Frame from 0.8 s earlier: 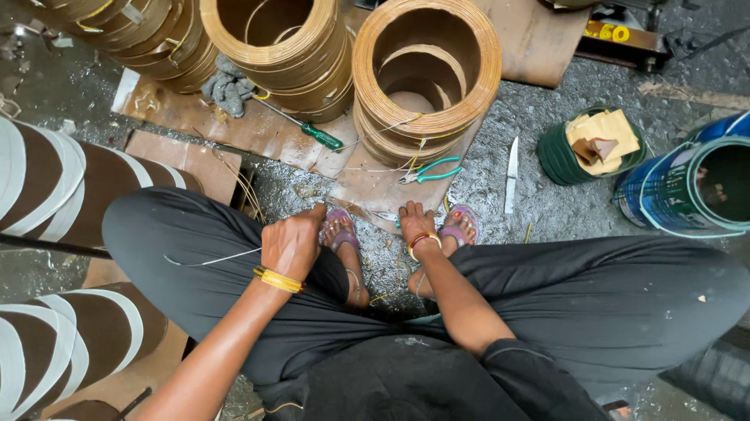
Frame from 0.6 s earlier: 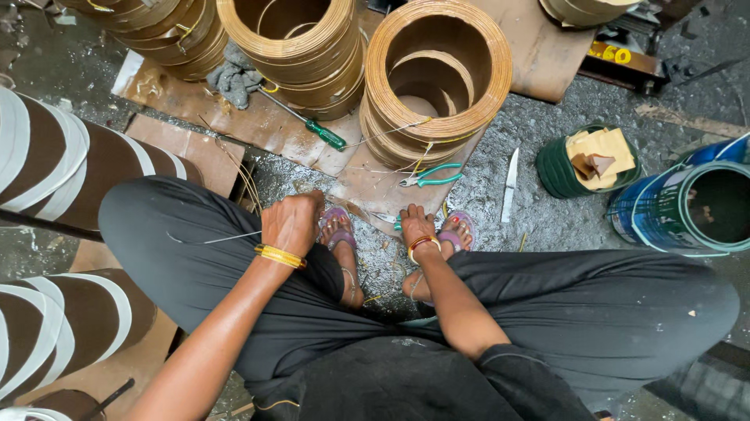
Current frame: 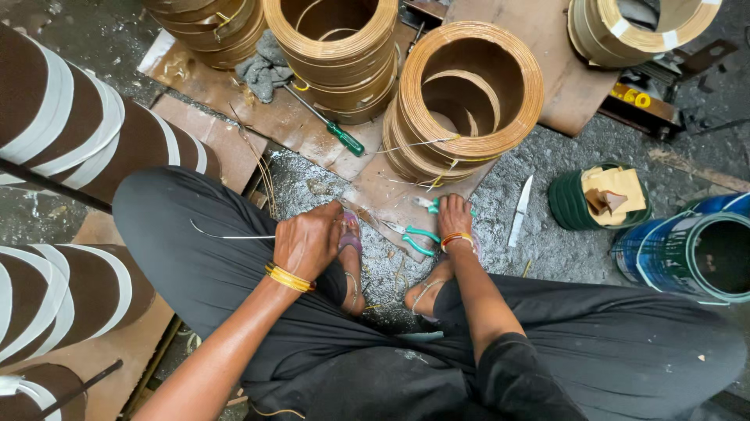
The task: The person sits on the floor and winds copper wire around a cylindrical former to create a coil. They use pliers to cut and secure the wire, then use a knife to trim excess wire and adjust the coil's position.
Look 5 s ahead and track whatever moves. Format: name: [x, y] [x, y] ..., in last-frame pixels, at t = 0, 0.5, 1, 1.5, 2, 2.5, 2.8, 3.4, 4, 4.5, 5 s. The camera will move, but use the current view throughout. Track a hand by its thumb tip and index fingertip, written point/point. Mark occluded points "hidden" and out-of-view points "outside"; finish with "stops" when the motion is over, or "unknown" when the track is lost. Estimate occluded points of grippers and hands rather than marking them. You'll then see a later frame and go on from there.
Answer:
teal-handled cutting pliers: [435, 206] [390, 241] [365, 239] [372, 252] [437, 219] stops
short piece of thin wire: [260, 237] [279, 238] [266, 242] [237, 209] [343, 215] [352, 218] [388, 218] [462, 216] [535, 215] [583, 209] [626, 214]
brown paper-wrapped coil with yellow lead: [330, 21] [330, 21] [330, 21] [330, 21] [330, 21] [330, 21] [330, 21] [330, 21] [328, 20] [321, 30] [497, 41]
left hand: [336, 223]/[335, 216] [352, 219]/[350, 215] [346, 223]/[341, 219] [323, 182]/[316, 184] [416, 208]/[397, 205] [411, 207]/[408, 210] [424, 212]/[417, 216] [429, 148]/[454, 154] [399, 66]/[361, 37] [340, 3]/[330, 3] [473, 128]/[479, 56]
right hand: [444, 212]/[445, 200] [384, 259]/[378, 255] [352, 253]/[354, 243] [380, 259]/[378, 248] [464, 186]/[469, 194] [447, 163]/[441, 157] [447, 160]/[443, 153] [449, 184]/[428, 182] [546, 200]/[539, 195] [588, 198]/[548, 198] [638, 200]/[596, 196]

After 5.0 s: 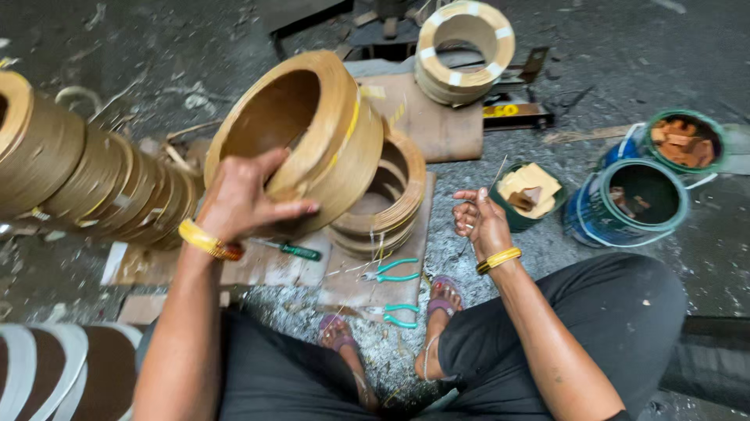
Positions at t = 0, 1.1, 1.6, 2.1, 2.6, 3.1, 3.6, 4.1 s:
short piece of thin wire: [485, 201] [382, 224] [382, 223] [380, 235] [378, 241] [369, 254] [379, 234] [368, 246]
brown paper-wrapped coil with yellow lead: [295, 143] [330, 161] [321, 162] stops
left hand: [308, 207]/[287, 158] [323, 218]/[334, 184] [356, 228]/[362, 219] [353, 227]/[363, 222] [359, 234]/[363, 225] [361, 228]/[356, 227] [359, 231]/[363, 226] [344, 243]/[346, 238]
right hand: [485, 188]/[459, 198] [364, 238]/[361, 231] [363, 230]/[367, 230] [373, 235]/[373, 237] [376, 238]/[372, 244] [362, 249]/[368, 246] [368, 236]/[373, 239] [364, 245]/[366, 243]

